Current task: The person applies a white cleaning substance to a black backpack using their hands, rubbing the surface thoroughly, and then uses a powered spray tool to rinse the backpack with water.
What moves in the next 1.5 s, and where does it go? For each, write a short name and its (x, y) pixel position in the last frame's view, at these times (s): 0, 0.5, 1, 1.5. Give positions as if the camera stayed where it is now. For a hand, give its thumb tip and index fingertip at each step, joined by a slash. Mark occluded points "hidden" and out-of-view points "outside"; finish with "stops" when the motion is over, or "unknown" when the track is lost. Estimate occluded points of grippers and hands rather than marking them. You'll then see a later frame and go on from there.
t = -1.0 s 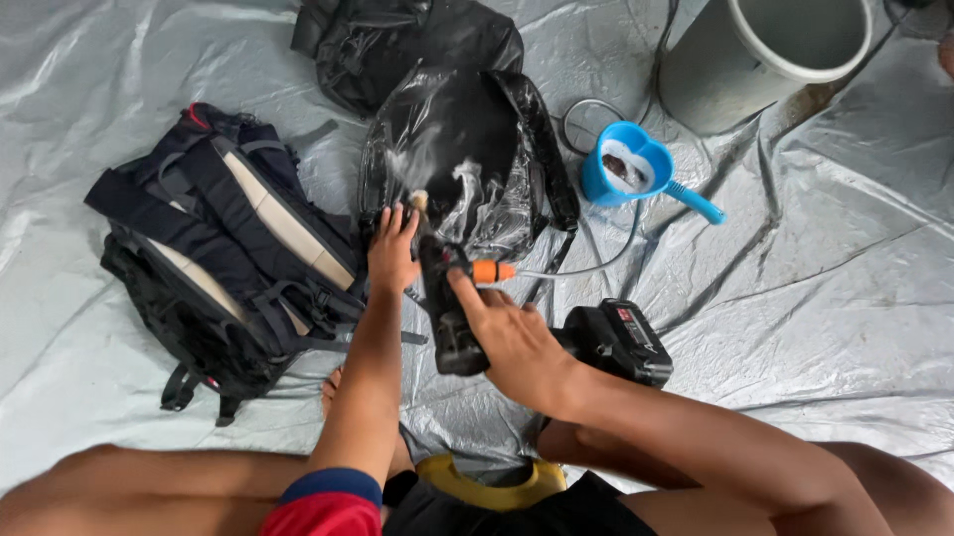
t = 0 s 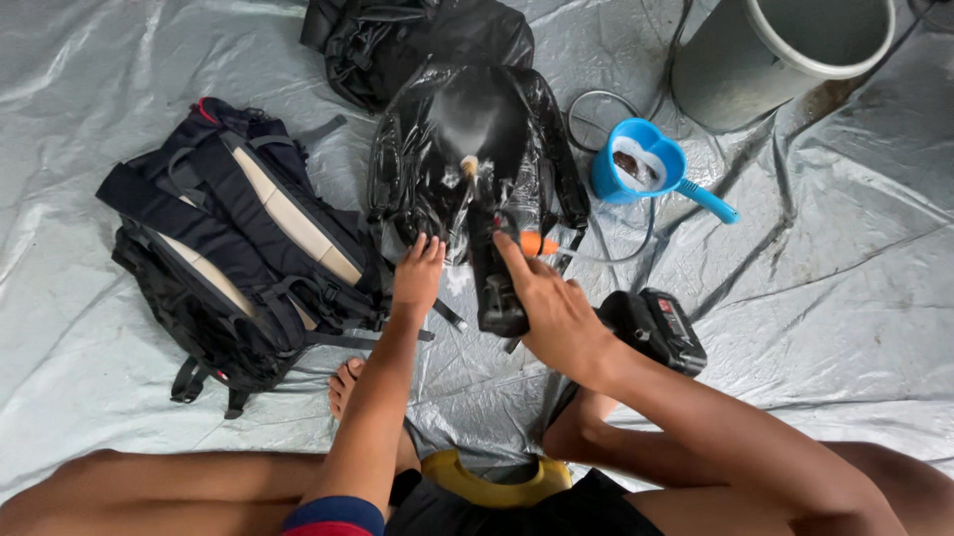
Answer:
black cordless spray gun with orange hose connector: (496, 268) (507, 315) (523, 317) (500, 316)
left hand: (441, 260)/(444, 242) (436, 278)/(446, 253) stops
right hand: (536, 323)/(498, 234) (556, 373)/(505, 276) (574, 382)/(521, 284) (552, 376)/(501, 278)

